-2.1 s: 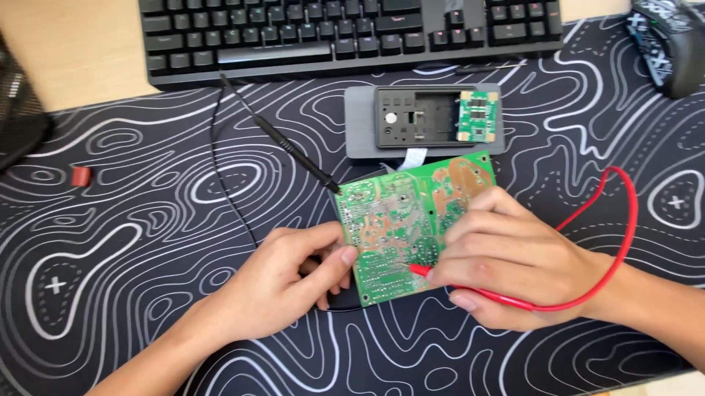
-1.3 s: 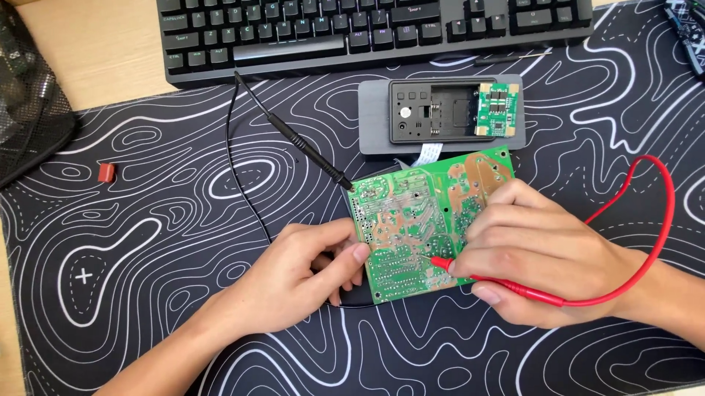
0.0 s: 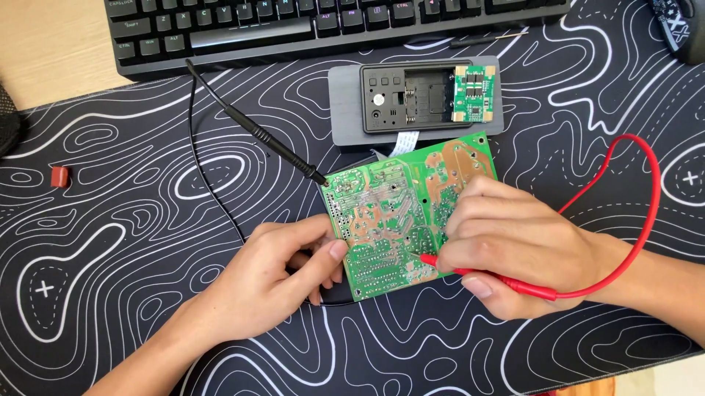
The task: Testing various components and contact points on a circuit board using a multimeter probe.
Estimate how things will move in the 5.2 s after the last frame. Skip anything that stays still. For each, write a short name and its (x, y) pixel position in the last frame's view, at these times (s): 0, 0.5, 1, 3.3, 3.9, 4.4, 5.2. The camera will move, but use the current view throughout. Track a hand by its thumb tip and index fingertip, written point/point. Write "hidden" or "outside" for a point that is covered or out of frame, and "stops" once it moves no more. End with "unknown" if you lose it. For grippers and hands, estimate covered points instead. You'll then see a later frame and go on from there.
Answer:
right hand: (469, 278)/(441, 270) (467, 284)/(438, 270) (463, 286)/(433, 267) (468, 288)/(438, 270) (459, 291)/(434, 273) (461, 296)/(433, 279) (466, 294)/(433, 274)

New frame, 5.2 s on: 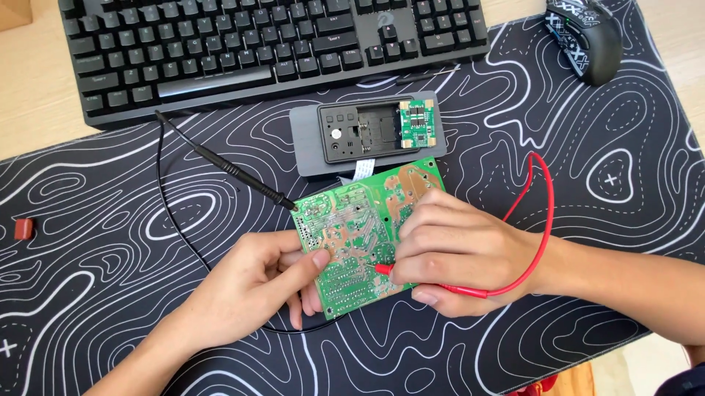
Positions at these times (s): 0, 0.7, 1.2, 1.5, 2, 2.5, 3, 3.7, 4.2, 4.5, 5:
red multimeter probe: (436, 284) (428, 288) (426, 284) (427, 282) (444, 268) (489, 230) (492, 221) (491, 219) (490, 213) (485, 219) (495, 233)
right hand: (419, 293)/(393, 280) (410, 295)/(387, 279) (408, 292)/(386, 277) (409, 292)/(387, 275) (425, 276)/(406, 263) (458, 227)/(450, 239) (462, 214)/(449, 232) (452, 215)/(451, 224) (452, 208)/(449, 214) (449, 215)/(444, 220) (454, 228)/(452, 234)

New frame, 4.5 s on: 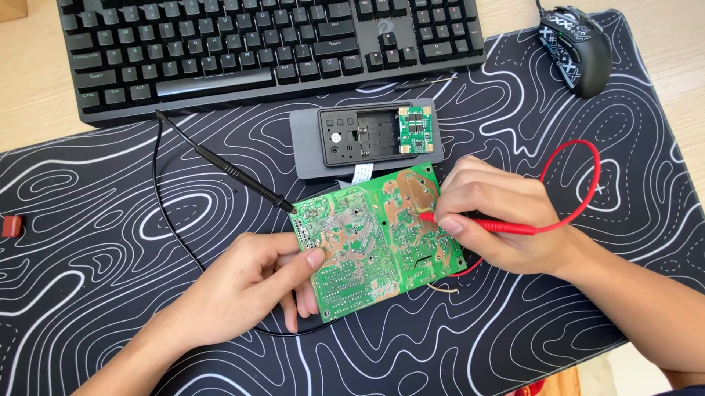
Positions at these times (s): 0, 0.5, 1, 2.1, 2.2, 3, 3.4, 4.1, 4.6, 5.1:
red multimeter probe: (480, 223) (489, 238) (493, 246) (492, 263) (494, 265) (462, 305) (438, 312) (417, 316) (412, 312) (414, 308)
right hand: (445, 220)/(440, 224) (450, 232)/(447, 238) (452, 238)/(457, 249) (448, 255)/(446, 266) (449, 257)/(447, 266) (421, 307)/(419, 298) (395, 322)/(400, 304) (399, 321)/(375, 304) (398, 315)/(371, 299) (402, 312)/(378, 299)

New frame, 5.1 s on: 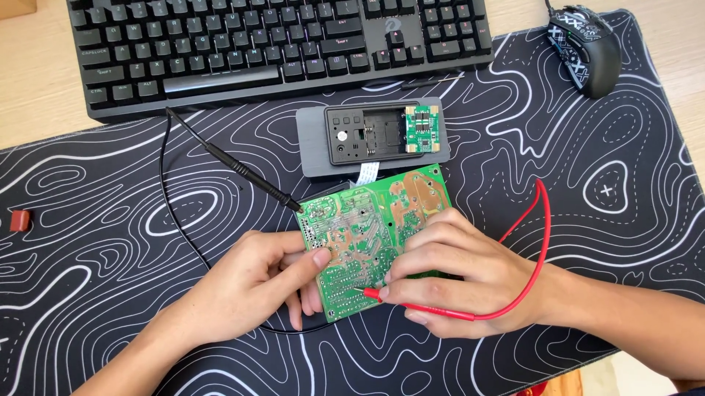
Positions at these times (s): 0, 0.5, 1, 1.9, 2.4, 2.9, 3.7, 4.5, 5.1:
red multimeter probe: (421, 308) (421, 309) (418, 308) (421, 308) (430, 306) (433, 305) (421, 310) (404, 298) (416, 277)
right hand: (409, 311)/(384, 298) (409, 316)/(379, 297) (406, 316)/(377, 295) (408, 313)/(380, 296) (416, 309)/(391, 296) (415, 307)/(392, 295) (407, 316)/(380, 296) (381, 300)/(362, 289) (393, 276)/(370, 266)

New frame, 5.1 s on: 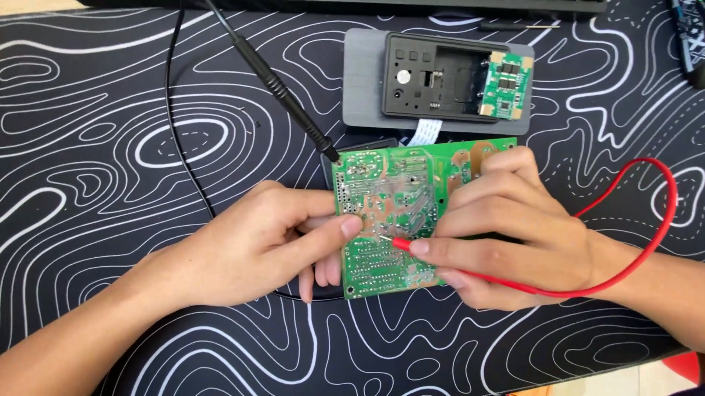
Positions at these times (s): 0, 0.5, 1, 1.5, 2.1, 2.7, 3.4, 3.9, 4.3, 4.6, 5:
red multimeter probe: (474, 273) (469, 266) (469, 264) (475, 261) (477, 272) (476, 271) (510, 230) (517, 223) (505, 225) (495, 225) (474, 218)
right hand: (444, 266)/(416, 248) (444, 264)/(419, 245) (447, 255)/(418, 242) (452, 251)/(422, 241) (452, 259)/(421, 251) (460, 264)/(423, 250) (481, 233)/(459, 222) (495, 218)/(471, 212) (477, 218)/(460, 212) (464, 221)/(447, 212) (470, 232)/(433, 204)

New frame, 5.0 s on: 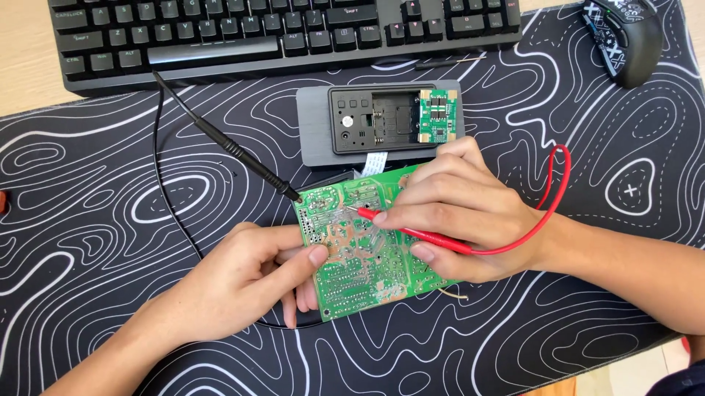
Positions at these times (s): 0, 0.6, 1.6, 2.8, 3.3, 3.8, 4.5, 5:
red multimeter probe: (416, 232) (408, 251) (413, 258) (424, 268) (428, 274) (484, 250) (520, 240) (522, 262)
right hand: (413, 245)/(382, 224) (407, 260)/(371, 241) (411, 264)/(375, 250) (413, 275)/(384, 260) (418, 282)/(388, 271) (461, 244)/(445, 252) (488, 219)/(482, 242) (486, 239)/(480, 263)

